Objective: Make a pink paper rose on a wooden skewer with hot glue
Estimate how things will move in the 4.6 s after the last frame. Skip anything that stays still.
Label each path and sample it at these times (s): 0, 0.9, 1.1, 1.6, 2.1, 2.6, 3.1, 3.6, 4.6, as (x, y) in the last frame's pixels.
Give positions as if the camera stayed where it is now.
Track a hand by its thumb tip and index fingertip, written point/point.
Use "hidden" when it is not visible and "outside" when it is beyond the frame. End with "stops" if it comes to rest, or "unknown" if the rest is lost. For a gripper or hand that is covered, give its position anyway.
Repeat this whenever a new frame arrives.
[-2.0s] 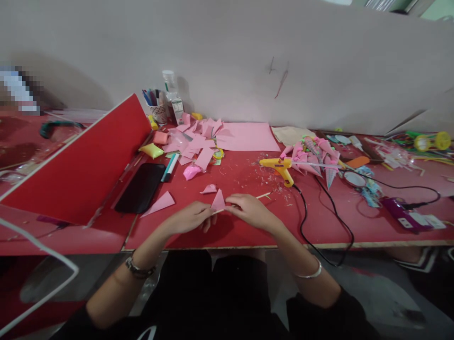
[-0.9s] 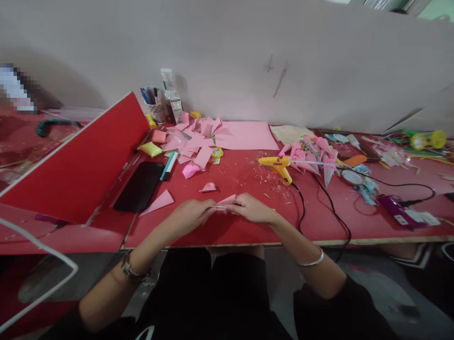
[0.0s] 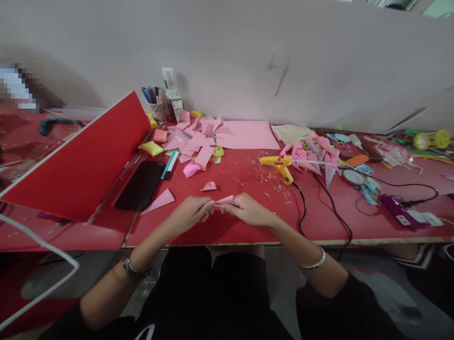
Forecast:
pink paper triangle petal stack: (224, 201) (221, 208) (222, 208) (218, 207) (219, 207) (219, 208) (215, 208) (199, 199) (214, 204)
wooden skewer: (245, 210) (247, 212) (248, 211) (250, 208) (250, 210) (249, 210) (248, 203) (250, 192) (248, 183)
left hand: (214, 201)/(208, 215) (215, 201)/(204, 221) (220, 209)/(208, 219) (216, 204)/(201, 222) (217, 204)/(204, 218) (217, 206)/(207, 219) (214, 202)/(205, 221) (198, 201)/(194, 215) (214, 210)/(213, 206)
right hand: (220, 206)/(219, 215) (219, 210)/(213, 210) (219, 211)/(220, 221) (217, 212)/(219, 211) (217, 210)/(220, 215) (217, 211)/(220, 216) (217, 209)/(223, 209) (237, 191)/(234, 193) (218, 209)/(214, 205)

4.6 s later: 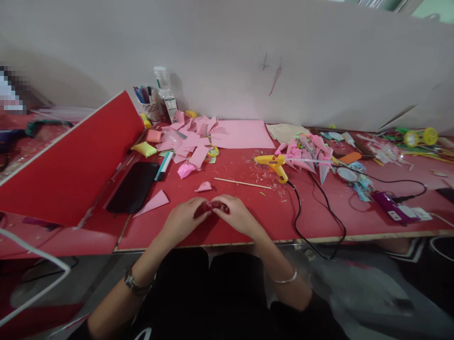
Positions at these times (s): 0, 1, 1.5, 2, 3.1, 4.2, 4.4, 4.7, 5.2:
left hand: (209, 210)/(208, 207) (205, 213)/(205, 214) (202, 214)/(201, 218) (201, 212)/(203, 215) (206, 214)/(209, 219) (207, 213)/(208, 218) (207, 213)/(208, 217) (203, 210)/(205, 214) (205, 214)/(203, 201)
right hand: (213, 210)/(209, 205) (209, 212)/(208, 208) (217, 208)/(212, 206) (209, 216)/(212, 209) (210, 215)/(212, 209) (216, 212)/(218, 215) (216, 212)/(219, 216) (218, 210)/(219, 213) (221, 213)/(222, 213)

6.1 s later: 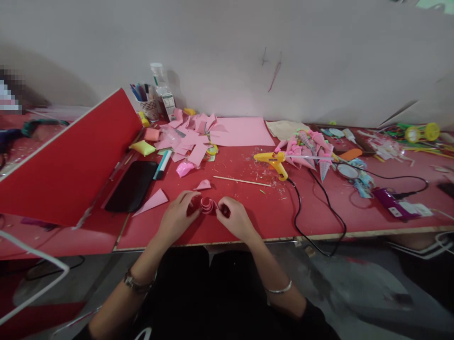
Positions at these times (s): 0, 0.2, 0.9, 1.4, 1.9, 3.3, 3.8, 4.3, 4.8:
pink paper triangle petal stack: (206, 205) (207, 206) (233, 190) stops
curled pink paper petal stack: (204, 185) (204, 185) (204, 185) (204, 189) (217, 195) (217, 197) stops
left hand: (197, 207)/(200, 196) (200, 210)/(201, 197) (199, 193)/(195, 180) (197, 190)/(199, 190) (207, 196)/(210, 195) (215, 205)/(216, 207) (215, 202)/(216, 206) stops
right hand: (219, 211)/(222, 213) (219, 212)/(221, 214) (239, 191)/(244, 198) (242, 192)/(244, 198) (222, 199)/(222, 189) (220, 202)/(220, 197) (216, 205)/(218, 199) (214, 208)/(217, 202) (220, 203)/(221, 201)

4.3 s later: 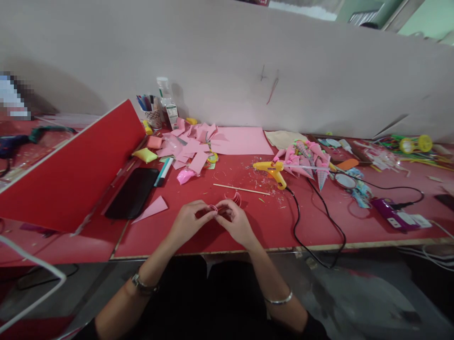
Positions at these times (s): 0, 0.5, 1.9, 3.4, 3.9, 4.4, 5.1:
left hand: (216, 211)/(213, 215) (213, 212)/(214, 212) (214, 223)/(212, 226) (204, 214)/(203, 218) (217, 218)/(214, 216) (214, 216)/(216, 218) (120, 198)/(116, 192)
right hand: (214, 216)/(216, 210) (219, 211)/(221, 209) (217, 214)/(221, 222) (225, 213)/(222, 213) (227, 213)/(220, 216) (221, 215)/(217, 215) (227, 215)/(220, 217)

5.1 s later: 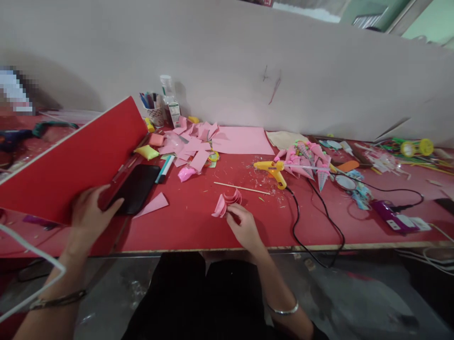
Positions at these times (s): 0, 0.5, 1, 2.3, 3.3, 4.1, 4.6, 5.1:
curled pink paper petal stack: (219, 207) (219, 207) (219, 207) (219, 207) (219, 207) (208, 190) (209, 165) (210, 163)
left hand: (121, 194)/(117, 188) (123, 200)/(118, 195) (123, 200)/(118, 196) (124, 200)/(118, 195) (123, 199)/(115, 192) (199, 194)/(203, 191) (205, 173)/(209, 173) (207, 176)/(211, 174)
right hand: (227, 213)/(220, 214) (225, 214)/(218, 215) (224, 214)/(218, 216) (224, 216)/(218, 217) (224, 216)/(217, 217) (213, 201)/(209, 195) (215, 174)/(209, 172) (214, 176)/(211, 174)

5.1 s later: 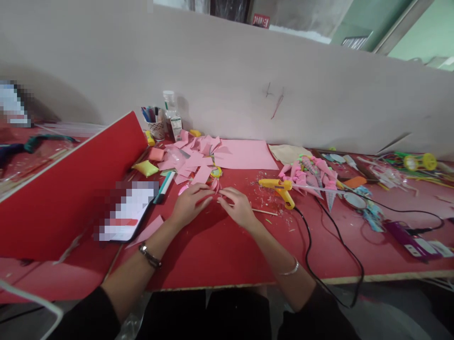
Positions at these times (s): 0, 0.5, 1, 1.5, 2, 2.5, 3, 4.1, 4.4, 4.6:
curled pink paper petal stack: (216, 187) (216, 192) (217, 193) (215, 193) (211, 199) (210, 192) (211, 193) (215, 194) (218, 196) (219, 194)
left hand: (210, 196)/(215, 194) (210, 198)/(216, 200) (207, 193)/(209, 194) (209, 199)/(210, 195) (213, 205)/(216, 192) (204, 193)/(201, 184) (204, 194)/(207, 196) (207, 195)/(210, 196) (211, 200)/(210, 201) (208, 196)/(208, 200)
right hand: (218, 197)/(214, 194) (221, 198)/(216, 200) (222, 194)/(220, 203) (220, 198)/(216, 199) (215, 204)/(213, 206) (218, 200)/(212, 200) (221, 201)/(217, 199) (223, 200)/(220, 191) (228, 195)/(224, 197) (230, 192)/(228, 197)

